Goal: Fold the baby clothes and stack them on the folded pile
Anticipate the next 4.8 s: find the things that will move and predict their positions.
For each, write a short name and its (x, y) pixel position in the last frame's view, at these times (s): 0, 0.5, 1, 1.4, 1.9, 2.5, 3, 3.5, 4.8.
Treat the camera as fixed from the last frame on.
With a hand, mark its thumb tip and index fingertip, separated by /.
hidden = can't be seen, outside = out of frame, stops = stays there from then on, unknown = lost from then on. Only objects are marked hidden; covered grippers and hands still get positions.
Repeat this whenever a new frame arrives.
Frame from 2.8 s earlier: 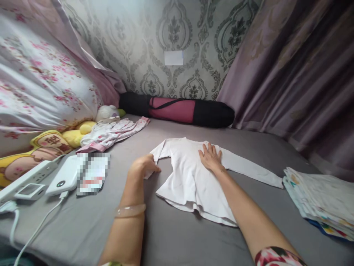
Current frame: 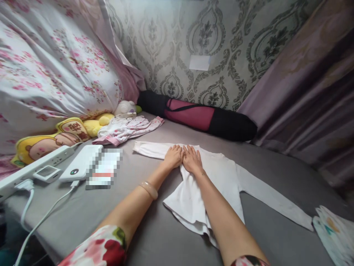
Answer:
white long-sleeved baby shirt: (209, 183) (209, 183) (209, 183) (209, 183) (209, 183) (210, 192) (211, 193) (209, 193) (208, 191)
left hand: (181, 152)/(181, 151) (160, 149)/(157, 143) (148, 145)/(147, 142) (152, 148)/(150, 147) (180, 186)/(171, 190) (181, 193)/(175, 193) (185, 191)/(181, 179) (186, 192)/(181, 181) (175, 205)/(174, 192)
right hand: (184, 154)/(184, 147) (183, 153)/(184, 147) (183, 153)/(184, 147) (215, 165)/(212, 157) (242, 220)/(247, 232) (242, 227)/(248, 236) (245, 237)/(235, 226) (245, 235)/(236, 234) (248, 245)/(240, 240)

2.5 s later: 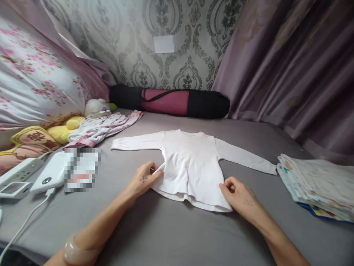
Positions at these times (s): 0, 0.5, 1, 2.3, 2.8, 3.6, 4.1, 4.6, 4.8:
left hand: (163, 172)/(159, 174) (165, 169)/(163, 161) (165, 169)/(163, 163) (157, 183)/(158, 174) (155, 185)/(158, 176) (150, 186)/(152, 186) (152, 155)/(155, 155) (154, 145)/(157, 148) (151, 144)/(157, 144)
right hand: (220, 186)/(225, 191) (218, 191)/(214, 187) (218, 189)/(215, 192) (223, 197)/(218, 196) (192, 165)/(192, 153) (179, 216)/(163, 198) (151, 179)/(149, 176) (147, 178)/(149, 183) (141, 190)/(143, 191)

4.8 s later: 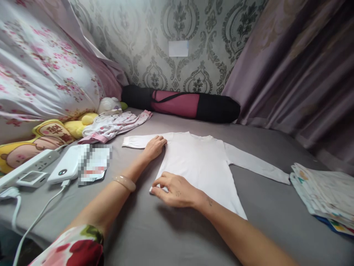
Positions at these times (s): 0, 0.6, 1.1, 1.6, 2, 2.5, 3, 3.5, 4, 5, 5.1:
left hand: (161, 144)/(166, 145) (176, 186)/(175, 168) (175, 186)/(174, 170) (159, 176)/(168, 168) (157, 178)/(167, 170) (165, 177)/(166, 171) (184, 190)/(190, 178) (183, 192)/(189, 181) (223, 171)/(227, 168) (253, 225)/(241, 195) (258, 241)/(247, 206)
right hand: (154, 189)/(154, 191) (171, 161)/(172, 151) (168, 139)/(175, 134) (166, 157)/(172, 147) (163, 181)/(167, 165) (192, 227)/(179, 213) (241, 216)/(226, 210) (255, 219)/(243, 222) (236, 165)/(229, 162) (236, 162)/(228, 161) (231, 162)/(223, 161)

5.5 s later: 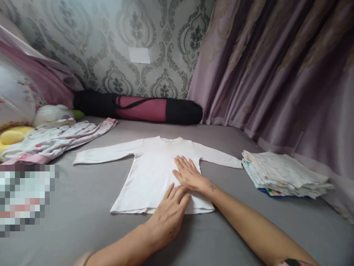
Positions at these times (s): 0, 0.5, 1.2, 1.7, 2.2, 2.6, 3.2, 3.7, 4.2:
left hand: (183, 209)/(192, 200) (200, 241)/(201, 201) (177, 192)/(178, 181) (159, 196)/(163, 178) (156, 194)/(161, 179) (148, 183)/(146, 169) (150, 185)/(144, 167) (135, 175)/(137, 166) (134, 175)/(135, 167)
right hand: (174, 171)/(175, 159) (178, 147)/(183, 142) (181, 146)/(187, 142) (178, 144)/(185, 139) (172, 143)/(179, 138) (164, 144)/(168, 136) (148, 143)/(153, 137) (147, 172)/(149, 159) outside/(119, 235)

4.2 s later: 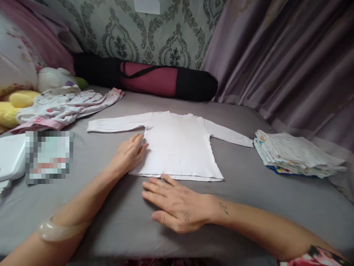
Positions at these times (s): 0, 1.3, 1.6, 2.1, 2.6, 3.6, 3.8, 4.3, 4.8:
white long-sleeved baby shirt: (176, 143) (178, 140) (179, 142) (178, 144) (179, 145) (179, 145) (183, 144) (188, 140) (184, 142)
left hand: (147, 145)/(148, 139) (153, 172)/(155, 173) (152, 170)/(144, 175) (155, 161)/(159, 148) (155, 161)/(161, 148) (171, 140)/(170, 142) (199, 128)/(200, 125) (210, 135)/(206, 122) (211, 136)/(206, 122)
right hand: (153, 216)/(141, 191) (222, 169)/(213, 171) (233, 176)/(225, 184) (249, 140)/(243, 136) (248, 137)/(244, 137) (224, 106)/(228, 107) (238, 107)/(240, 107) (257, 105)/(254, 108) (236, 97)/(238, 98)

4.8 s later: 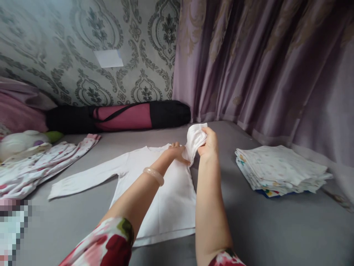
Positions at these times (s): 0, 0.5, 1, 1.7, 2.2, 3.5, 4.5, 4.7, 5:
left hand: (191, 166)/(185, 149) (158, 150)/(158, 151) (148, 153)/(146, 151) (144, 156)/(144, 149) (138, 157)/(141, 150) (131, 155)/(135, 151) (149, 160)/(154, 158) (151, 160)/(154, 159) (153, 161)/(154, 158)
right hand: (200, 127)/(202, 128) (180, 128)/(182, 128) (145, 153)/(144, 155) (170, 151)/(179, 145) (171, 151)/(179, 145) (134, 171)/(137, 160) (155, 157)/(160, 149) (164, 152)/(171, 144) (168, 153)/(176, 147)

